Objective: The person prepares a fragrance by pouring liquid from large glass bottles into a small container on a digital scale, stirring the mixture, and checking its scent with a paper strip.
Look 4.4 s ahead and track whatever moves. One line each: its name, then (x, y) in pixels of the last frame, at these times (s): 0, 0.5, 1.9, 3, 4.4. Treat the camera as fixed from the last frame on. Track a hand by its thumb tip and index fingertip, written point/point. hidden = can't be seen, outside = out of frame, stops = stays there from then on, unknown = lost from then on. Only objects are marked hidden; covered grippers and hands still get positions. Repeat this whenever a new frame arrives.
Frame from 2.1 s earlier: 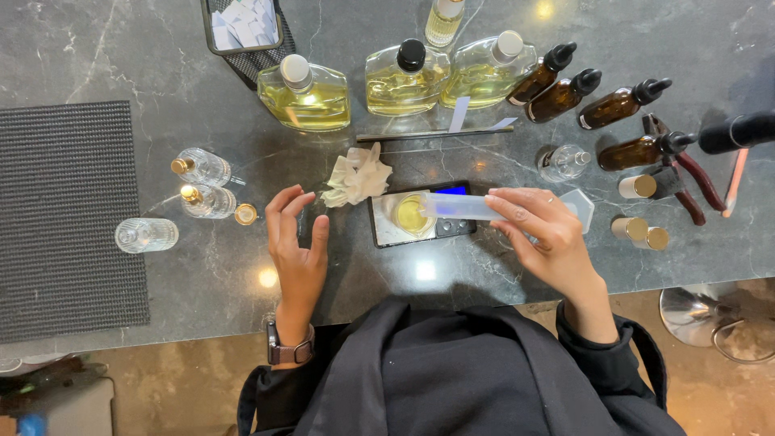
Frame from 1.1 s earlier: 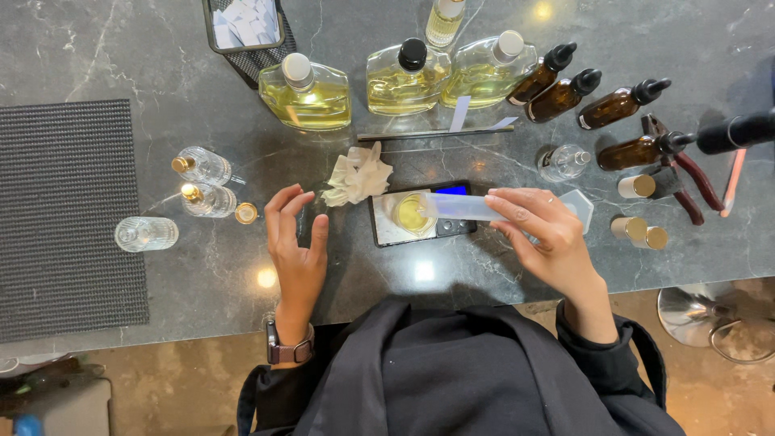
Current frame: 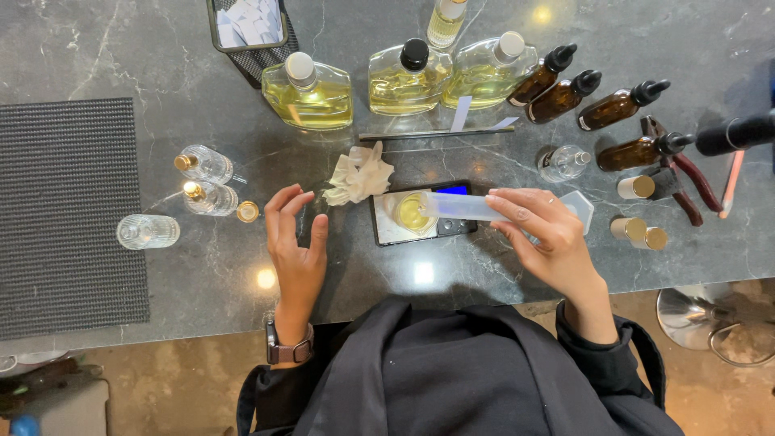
translucent plastic graduated cylinder: (501, 208) (501, 209) (501, 209) (505, 207) (217, 87)
left hand: (322, 214)/(310, 194) (321, 215)/(310, 196) (321, 214)/(309, 195) (330, 216)/(320, 194) (239, 91)/(207, 103)
right hand: (493, 220)/(487, 204) (493, 219)/(487, 205) (494, 218)/(487, 205) (497, 218)/(492, 203) (572, 170)/(570, 160)

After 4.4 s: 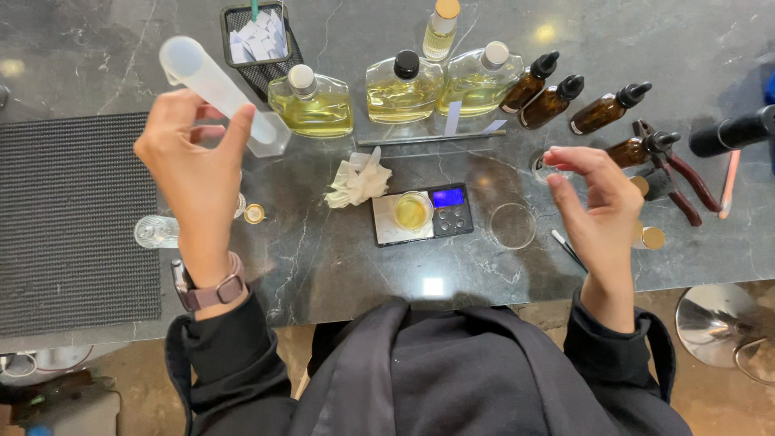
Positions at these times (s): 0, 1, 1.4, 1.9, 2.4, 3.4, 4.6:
translucent plastic graduated cylinder: (228, 97) (499, 204) stops
left hand: (246, 101)/(219, 111) (347, 188)/(315, 131) (304, 190)/(277, 149) (304, 188)/(283, 152) stops
right hand: (554, 167)/(553, 158) (498, 214)/(489, 191) (493, 216)/(479, 199) stops

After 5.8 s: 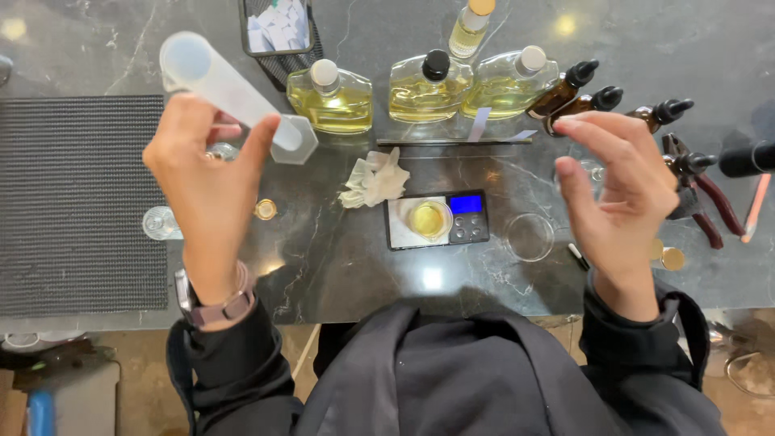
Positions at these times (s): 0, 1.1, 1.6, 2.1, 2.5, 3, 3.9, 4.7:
black tweezers: (580, 259) (580, 259) (580, 259) (586, 251) (590, 249) (566, 235) hidden (593, 241)
small white magnetic stir bar: (574, 251) (574, 251) (574, 251) (574, 251) (587, 237) (538, 226) (455, 216) hidden
left hand: (276, 110)/(234, 136) (283, 175)/(242, 150) (410, 292)/(375, 286) (558, 301)/(563, 292) (407, 205)/(419, 186) (472, 219)/(472, 198) (465, 230)/(457, 226) (423, 235)/(411, 229)
right hand: (555, 162)/(558, 132) (755, 285)/(757, 268) (616, 253)/(611, 246) (584, 262)/(591, 260) (582, 252)/(590, 250) (561, 235)/(570, 234) (594, 233)/(596, 231) (520, 221)/(521, 208)

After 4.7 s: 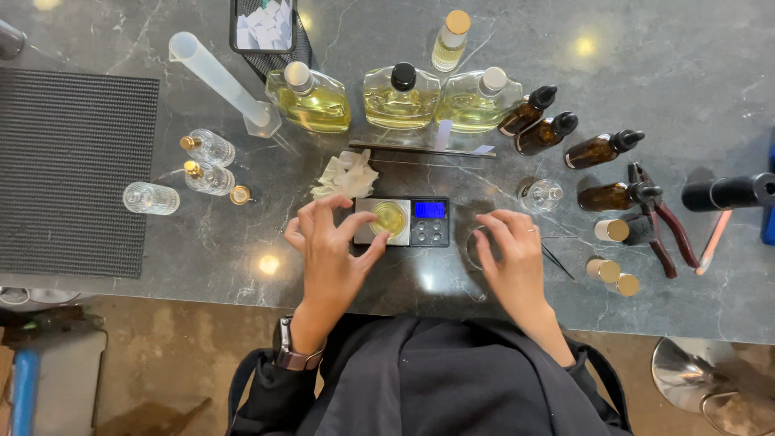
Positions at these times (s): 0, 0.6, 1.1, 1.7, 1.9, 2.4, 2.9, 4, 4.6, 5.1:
small glass beaker: (387, 219) (390, 222) (304, 247) (70, 238) outside outside outside outside stops
small white magnetic stir bar: hidden hidden (310, 249) (77, 237) outside outside outside stops
left hand: (382, 237)/(370, 230) (304, 276)/(227, 280) (117, 324)/(58, 327) outside outside outside outside outside outside outside
right hand: (480, 233)/(481, 220) (377, 243)/(385, 198) (299, 263)/(305, 221) (75, 259)/(62, 212) outside outside outside outside outside outside

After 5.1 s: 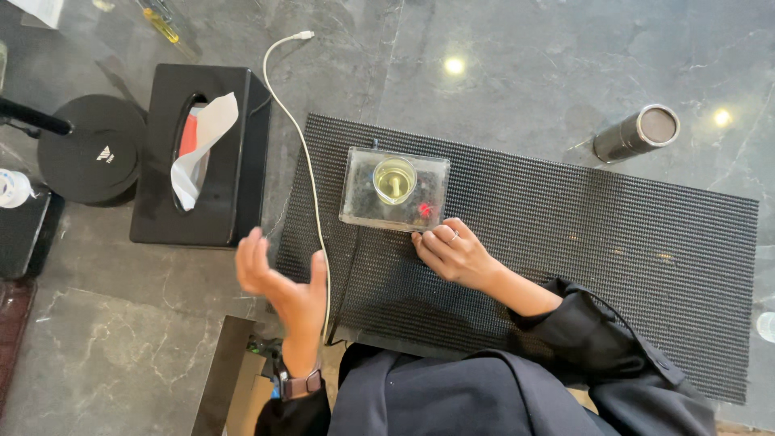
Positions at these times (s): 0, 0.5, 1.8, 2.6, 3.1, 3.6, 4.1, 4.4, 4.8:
left hand: (312, 247)/(254, 241) (400, 211)/(351, 153) outside (566, 427)/(566, 415) outside outside outside outside outside
right hand: (416, 238)/(420, 243) (418, 248)/(419, 248) outside outside outside outside outside outside outside

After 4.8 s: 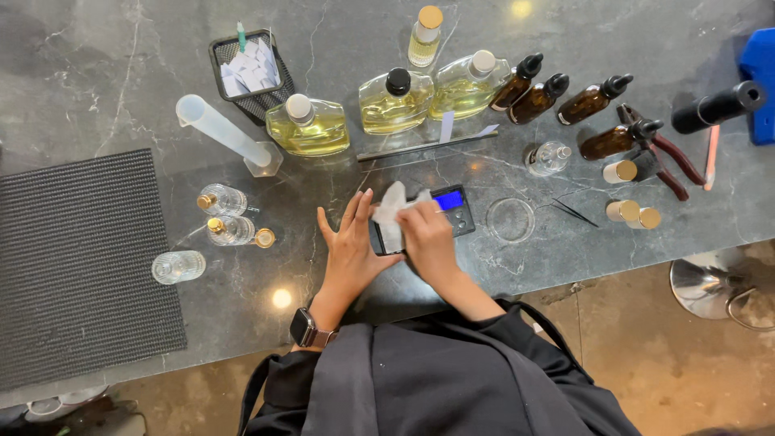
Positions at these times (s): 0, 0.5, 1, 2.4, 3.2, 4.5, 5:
digital pocket scale: (424, 219) (424, 219) (424, 219) (407, 222) (358, 209) stops
crumpled white tissue: (395, 213) (386, 231) hidden (535, 193) (511, 177) stops
amber dropper bottle: (536, 99) (536, 99) (536, 99) (536, 99) (536, 99) (565, 187) hidden
left hand: (404, 262)/(368, 192) (395, 249)/(365, 189) (418, 265)/(399, 188) (406, 254)/(387, 186) (463, 241)/(463, 192) (546, 220)/(546, 151) unknown
right hand: (400, 219)/(404, 224) (391, 239)/(391, 239) (471, 254)/(456, 221) (513, 195)/(498, 180) (485, 248)/(482, 199) (612, 178)/(632, 156) outside

